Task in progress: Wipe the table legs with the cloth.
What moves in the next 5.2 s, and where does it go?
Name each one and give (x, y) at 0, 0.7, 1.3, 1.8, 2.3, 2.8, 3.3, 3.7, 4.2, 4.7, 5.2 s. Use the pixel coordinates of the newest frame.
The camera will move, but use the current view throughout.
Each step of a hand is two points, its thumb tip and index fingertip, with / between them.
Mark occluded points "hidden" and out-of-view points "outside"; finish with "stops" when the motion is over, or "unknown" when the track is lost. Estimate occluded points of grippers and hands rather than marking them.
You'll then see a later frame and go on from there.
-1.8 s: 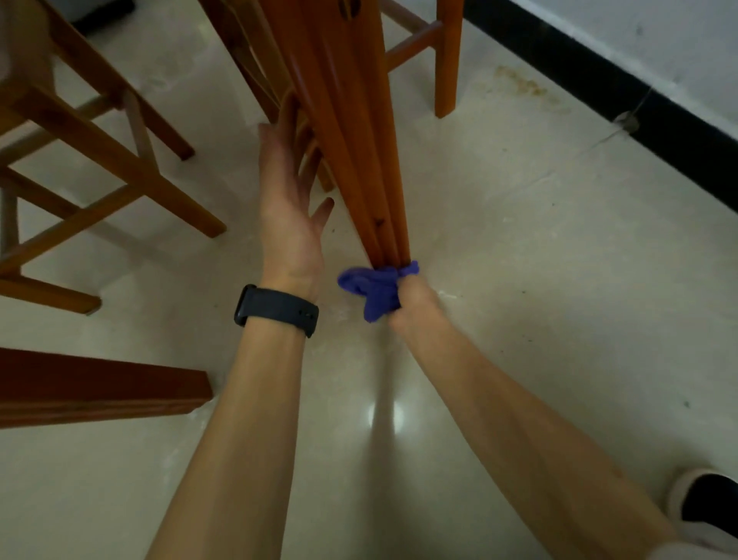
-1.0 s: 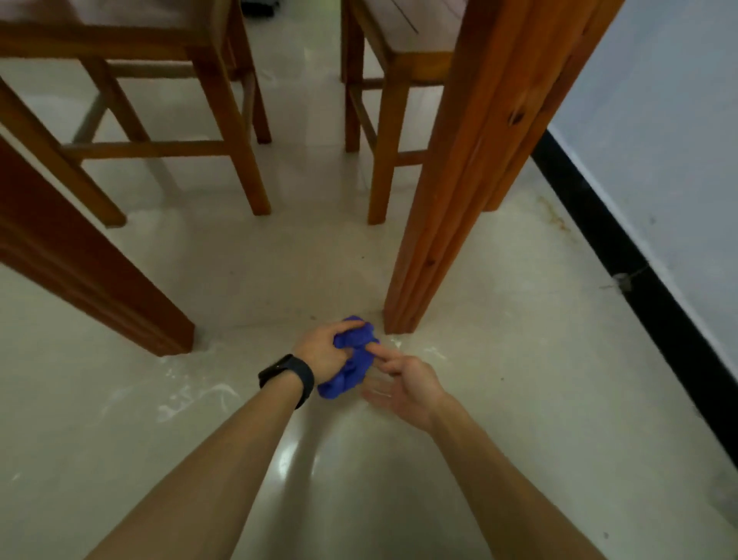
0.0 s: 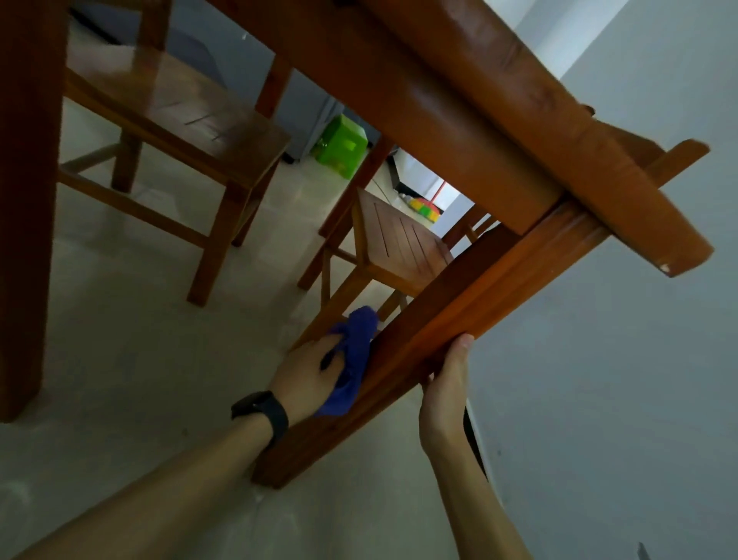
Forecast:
blue cloth: (352, 358) (476, 258) (368, 361) (346, 374) (285, 389) (264, 430) (252, 491) (280, 504) (443, 376) (341, 456) (347, 455)
left hand: (346, 350)/(354, 350) (475, 262)/(476, 235) (361, 352)/(366, 325) (336, 366)/(346, 349) (281, 380)/(287, 364) (263, 417)/(269, 404) (267, 469)/(268, 466) (304, 435)/(297, 422) (376, 380)/(365, 354) (375, 379)/(356, 352) (375, 384)/(367, 361)
right hand: (465, 336)/(459, 324) (468, 339)/(456, 314) (406, 378)/(425, 356) (372, 405)/(387, 382) (369, 411)/(386, 393) (366, 415)/(376, 398) (286, 495)/(281, 492) (292, 502)/(296, 492) (442, 378)/(454, 360) (352, 454)/(348, 447) (352, 450)/(349, 440)

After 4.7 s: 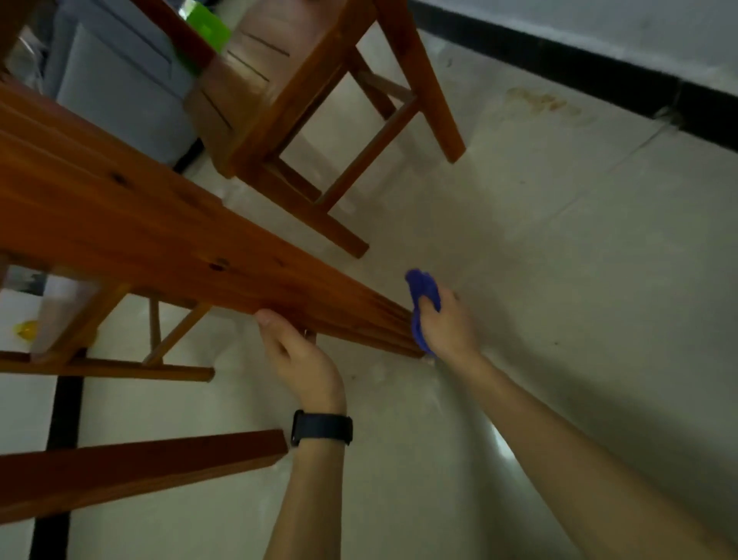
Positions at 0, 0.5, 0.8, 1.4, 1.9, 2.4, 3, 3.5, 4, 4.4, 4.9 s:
blue cloth: (422, 305) (420, 303) (62, 146) (359, 293) (376, 413) (210, 518) (61, 498) outside outside (141, 470) (237, 451)
left hand: (262, 313)/(253, 295) (268, 315)/(266, 289) (200, 312)/(205, 278) (222, 294)/(177, 273) (368, 395)/(367, 373) (200, 499)/(174, 461) outside outside outside outside outside
right hand: (425, 297)/(425, 288) (419, 295)/(409, 292) (71, 152)/(38, 80) (365, 285)/(363, 267) (365, 395)/(362, 400) (169, 503)/(172, 462) (25, 491)/(17, 455) outside outside (138, 470)/(143, 447) (239, 462)/(238, 437)

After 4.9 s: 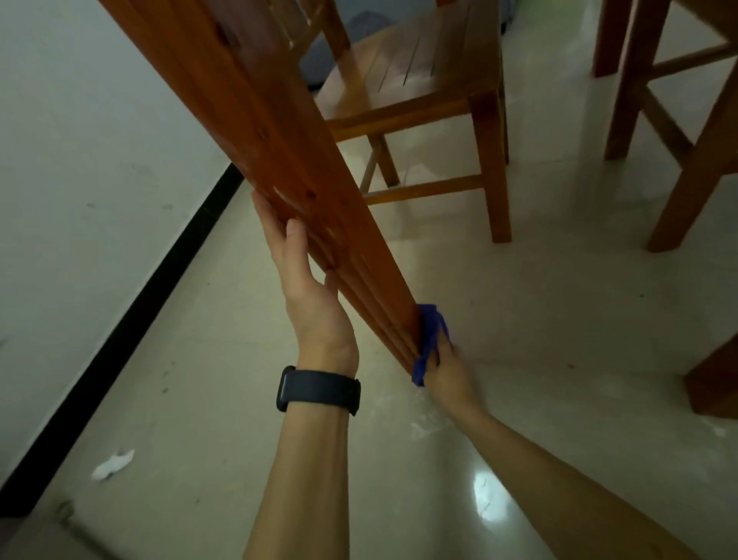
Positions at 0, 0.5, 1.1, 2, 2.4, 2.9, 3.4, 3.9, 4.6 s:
blue cloth: (429, 338) (443, 309) (203, 107) (285, 212) (299, 223) (360, 294) (334, 282) (393, 348) (416, 361)
left hand: (289, 212)/(254, 189) (272, 232)/(288, 203) (218, 246)/(279, 220) (225, 256)/(274, 226) (229, 251)/(280, 224) (229, 255)/(283, 228) (234, 259)/(291, 234) (234, 265)/(284, 235) (296, 281)/(308, 255)
right hand: (429, 351)/(435, 327) (449, 306)/(445, 277) (276, 165)/(212, 113) (346, 247)/(289, 211) (356, 253)/(302, 210) (409, 325)/(364, 294) (371, 298)/(341, 270) (412, 359)/(393, 337) (449, 395)/(429, 369)

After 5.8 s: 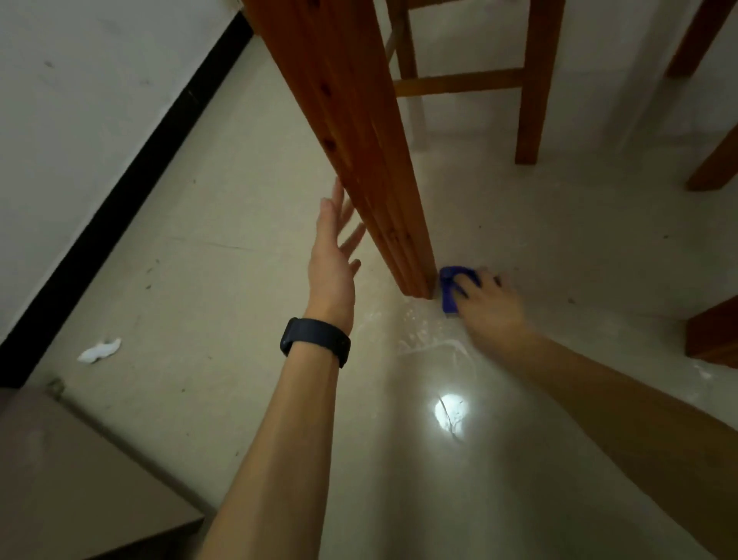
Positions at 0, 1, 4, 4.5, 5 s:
blue cloth: (457, 286) outside (361, 274) (381, 314) (398, 341)
left hand: (327, 199)/(343, 181) outside (345, 254)/(361, 263) (371, 287)/(382, 313) (399, 305)/(405, 322)
right hand: (478, 318)/(471, 302) outside unknown

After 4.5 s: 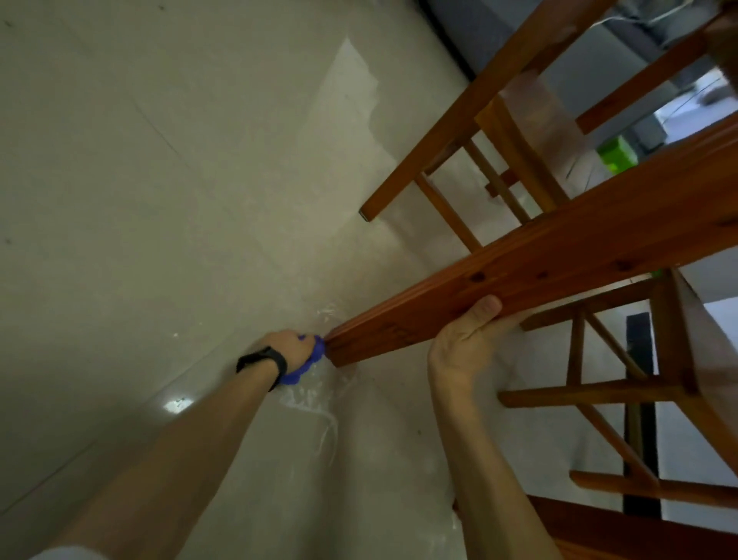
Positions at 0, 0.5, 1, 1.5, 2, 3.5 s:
blue cloth: (304, 361) (308, 401) (318, 389) (459, 367) (426, 374) (377, 351)
left hand: (316, 332)/(303, 360) (337, 373)/(322, 385) (330, 371)/(333, 356) (382, 327)/(394, 324) (461, 278)/(473, 286) (546, 297)/(505, 249)

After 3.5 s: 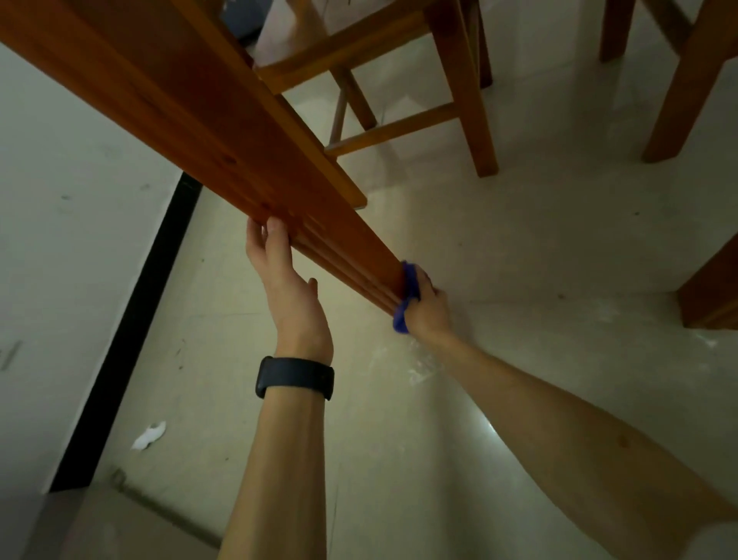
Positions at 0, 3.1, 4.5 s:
blue cloth: (407, 297) (418, 398) hidden
left hand: (269, 218)/(252, 214) (421, 376)/(423, 386) unknown
right hand: (406, 287)/(416, 267) (310, 245)/(328, 187) unknown

